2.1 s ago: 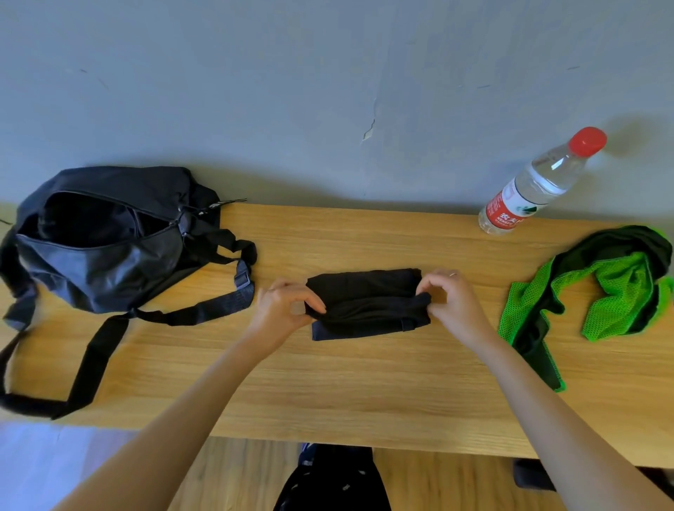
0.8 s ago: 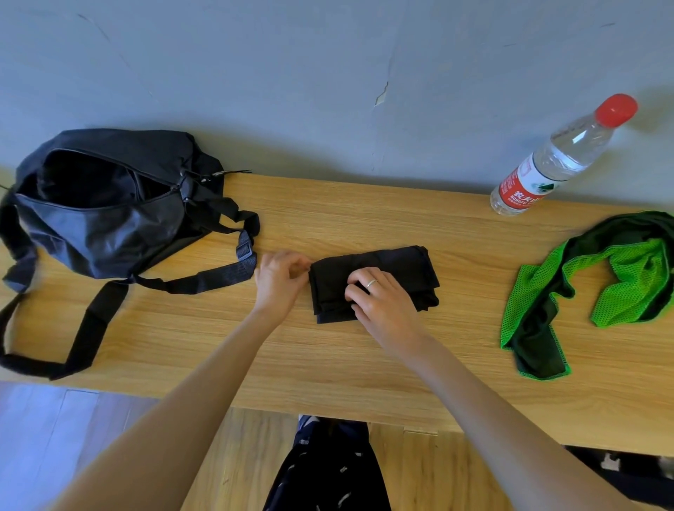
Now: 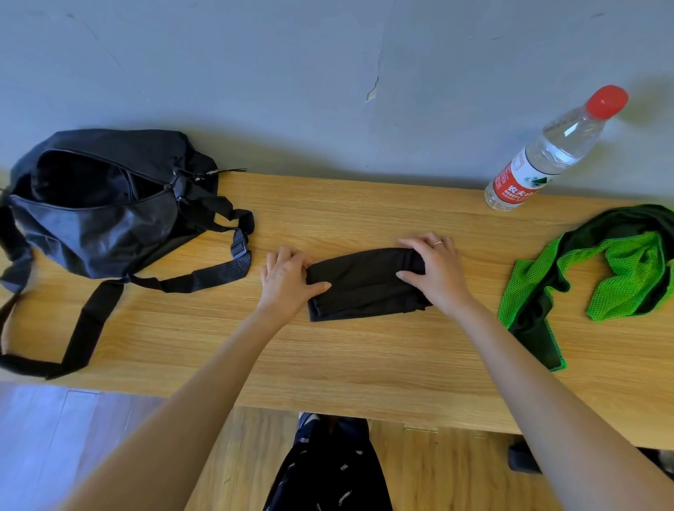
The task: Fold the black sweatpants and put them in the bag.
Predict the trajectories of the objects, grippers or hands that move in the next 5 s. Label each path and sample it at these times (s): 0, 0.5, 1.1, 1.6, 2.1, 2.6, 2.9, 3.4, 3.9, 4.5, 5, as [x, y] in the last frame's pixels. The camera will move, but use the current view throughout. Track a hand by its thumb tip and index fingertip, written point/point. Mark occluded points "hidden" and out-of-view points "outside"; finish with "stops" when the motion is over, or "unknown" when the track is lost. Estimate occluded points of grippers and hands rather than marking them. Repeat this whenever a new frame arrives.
black sweatpants: [366, 283] [369, 276] [315, 231] [139, 191] [65, 169] [86, 181] [71, 175] [86, 184] [76, 188] [70, 184] [55, 185]
left hand: [328, 280]/[313, 264] [326, 260]/[321, 249] [250, 220]/[240, 198] [60, 179]/[40, 153] outside [25, 170]/[2, 155] [13, 171]/outside [103, 215]/[122, 183] [105, 226]/[123, 192] [93, 214]/[103, 184] [66, 221]/[90, 201]
right hand: [397, 270]/[398, 242] [403, 269]/[418, 264] [353, 225]/[357, 200] [166, 168]/[170, 152] [81, 151]/[108, 142] [107, 167]/[124, 165] [112, 156]/[116, 152] [155, 182]/[144, 146] [141, 164]/[131, 133] [121, 162]/[78, 118] [78, 162]/[38, 132]

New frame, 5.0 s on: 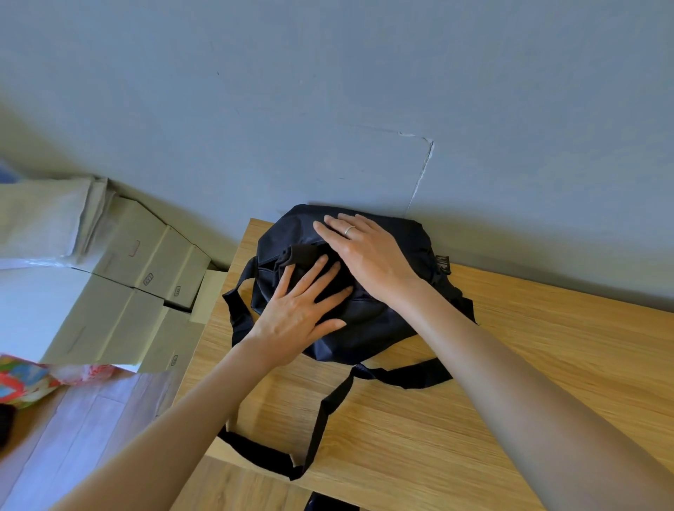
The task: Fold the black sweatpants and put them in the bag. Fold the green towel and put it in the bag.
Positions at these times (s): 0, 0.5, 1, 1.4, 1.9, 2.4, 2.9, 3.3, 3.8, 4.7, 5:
black sweatpants: [314, 268] [308, 267] [326, 267] [330, 265] stops
left hand: [342, 315]/[344, 288] [343, 319]/[344, 295] [335, 282]/[338, 260] [330, 299]/[333, 273] [310, 318]/[315, 295] [307, 312]/[304, 302] [294, 329]/[298, 310] [316, 338]/[337, 297] [536, 385]/[561, 349] outside outside
right hand: [344, 250]/[323, 222] [341, 245]/[323, 216] [341, 248]/[325, 223] [343, 297]/[329, 272] [360, 321]/[363, 297] [361, 325]/[369, 306] [370, 328]/[359, 290] [408, 346]/[386, 298] [633, 420]/[616, 367] outside outside

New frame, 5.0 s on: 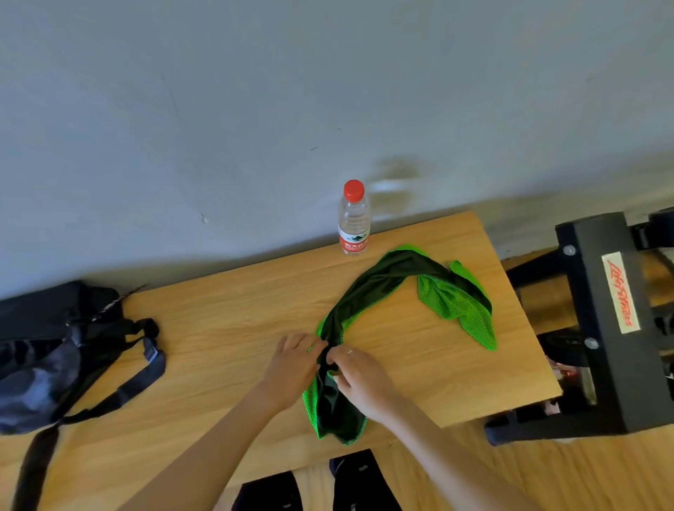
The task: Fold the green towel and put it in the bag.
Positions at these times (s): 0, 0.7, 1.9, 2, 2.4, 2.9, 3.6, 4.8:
green mesh towel: [374, 287] [362, 290] [271, 355] [265, 357] [253, 370] [265, 363] [259, 371] [308, 357]
left hand: [317, 360]/[327, 335] [324, 319]/[321, 315] [187, 360]/[194, 361] [174, 362]/[180, 365] [162, 394]/[162, 377] [247, 456]/[261, 425] [226, 429]/[223, 430] [274, 323]/[276, 312]
right hand: [334, 369]/[327, 355] [340, 317]/[348, 323] [290, 342]/[287, 323] [289, 339]/[285, 324] [288, 359]/[288, 339] [298, 470]/[284, 437] [307, 416]/[300, 404] [365, 330]/[364, 326]

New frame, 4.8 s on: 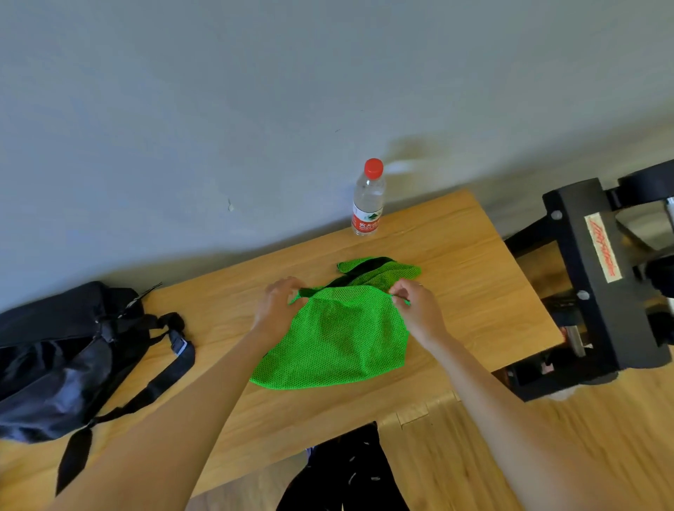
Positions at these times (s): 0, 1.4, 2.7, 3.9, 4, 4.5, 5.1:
green mesh towel: [339, 329] [286, 357] [297, 347] [294, 317] [294, 317] [294, 316] [289, 319]
left hand: [305, 299]/[305, 290] [234, 319]/[233, 318] [270, 321]/[262, 318] [261, 267]/[256, 263] [263, 266]/[259, 263] [277, 267]/[272, 263] [251, 288]/[245, 282]
right hand: [392, 296]/[390, 293] [299, 296]/[283, 283] [326, 302]/[326, 296] [315, 252]/[315, 238] [318, 254]/[318, 238] [325, 257]/[320, 242] [321, 253]/[321, 253]

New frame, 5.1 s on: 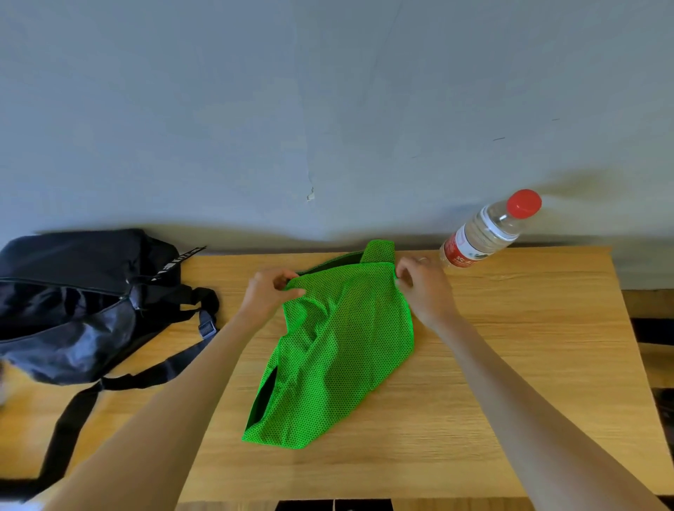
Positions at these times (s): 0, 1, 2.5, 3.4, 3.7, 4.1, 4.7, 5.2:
green mesh towel: [337, 342] [321, 345] [320, 349] [332, 343] [333, 340] [333, 341] [322, 359] [307, 363]
left hand: [303, 293]/[300, 285] [298, 291]/[295, 292] [295, 292]/[292, 295] [295, 291]/[294, 296] [295, 291]/[293, 295] [292, 289]/[290, 294] [276, 320]/[274, 325] [271, 319]/[272, 320]
right hand: [398, 277]/[398, 278] [375, 277]/[368, 275] [381, 283]/[365, 269] [393, 254]/[393, 250] [370, 254]/[386, 250] [383, 254]/[387, 257] [362, 284]/[373, 279] [321, 282]/[321, 279]

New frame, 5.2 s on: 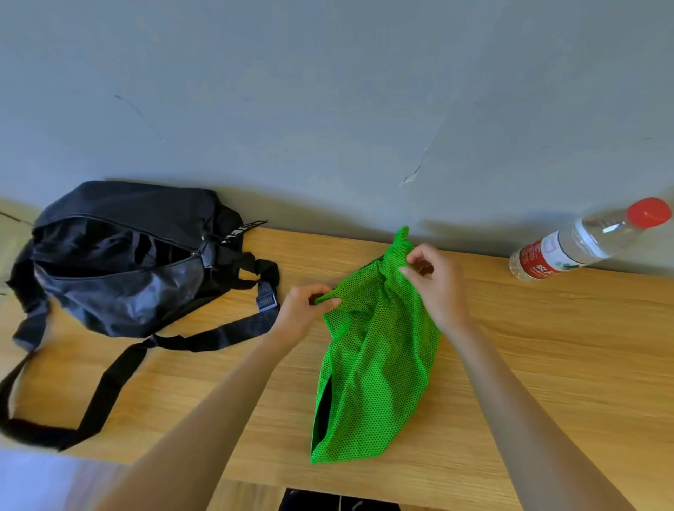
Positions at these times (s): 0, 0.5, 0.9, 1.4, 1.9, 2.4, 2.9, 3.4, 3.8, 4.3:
green mesh towel: [376, 350] [379, 344] [369, 352] [371, 350] [373, 351] [372, 350] [375, 348] [394, 336] [422, 317] [517, 275]
left hand: [339, 300]/[342, 301] [337, 299]/[338, 301] [338, 300]/[337, 301] [336, 301]/[336, 303] [335, 297]/[332, 291] [336, 298]/[336, 297] [329, 293]/[331, 290] [324, 270]/[322, 267] [347, 228]/[348, 221] [367, 169]/[382, 144]
right hand: [400, 269]/[404, 265] [441, 280]/[441, 271] [372, 281]/[371, 276] [395, 288]/[393, 275] [400, 282]/[397, 277] [392, 274]/[385, 258] [418, 266]/[417, 263] [492, 269]/[505, 267] [567, 275]/[598, 268] outside

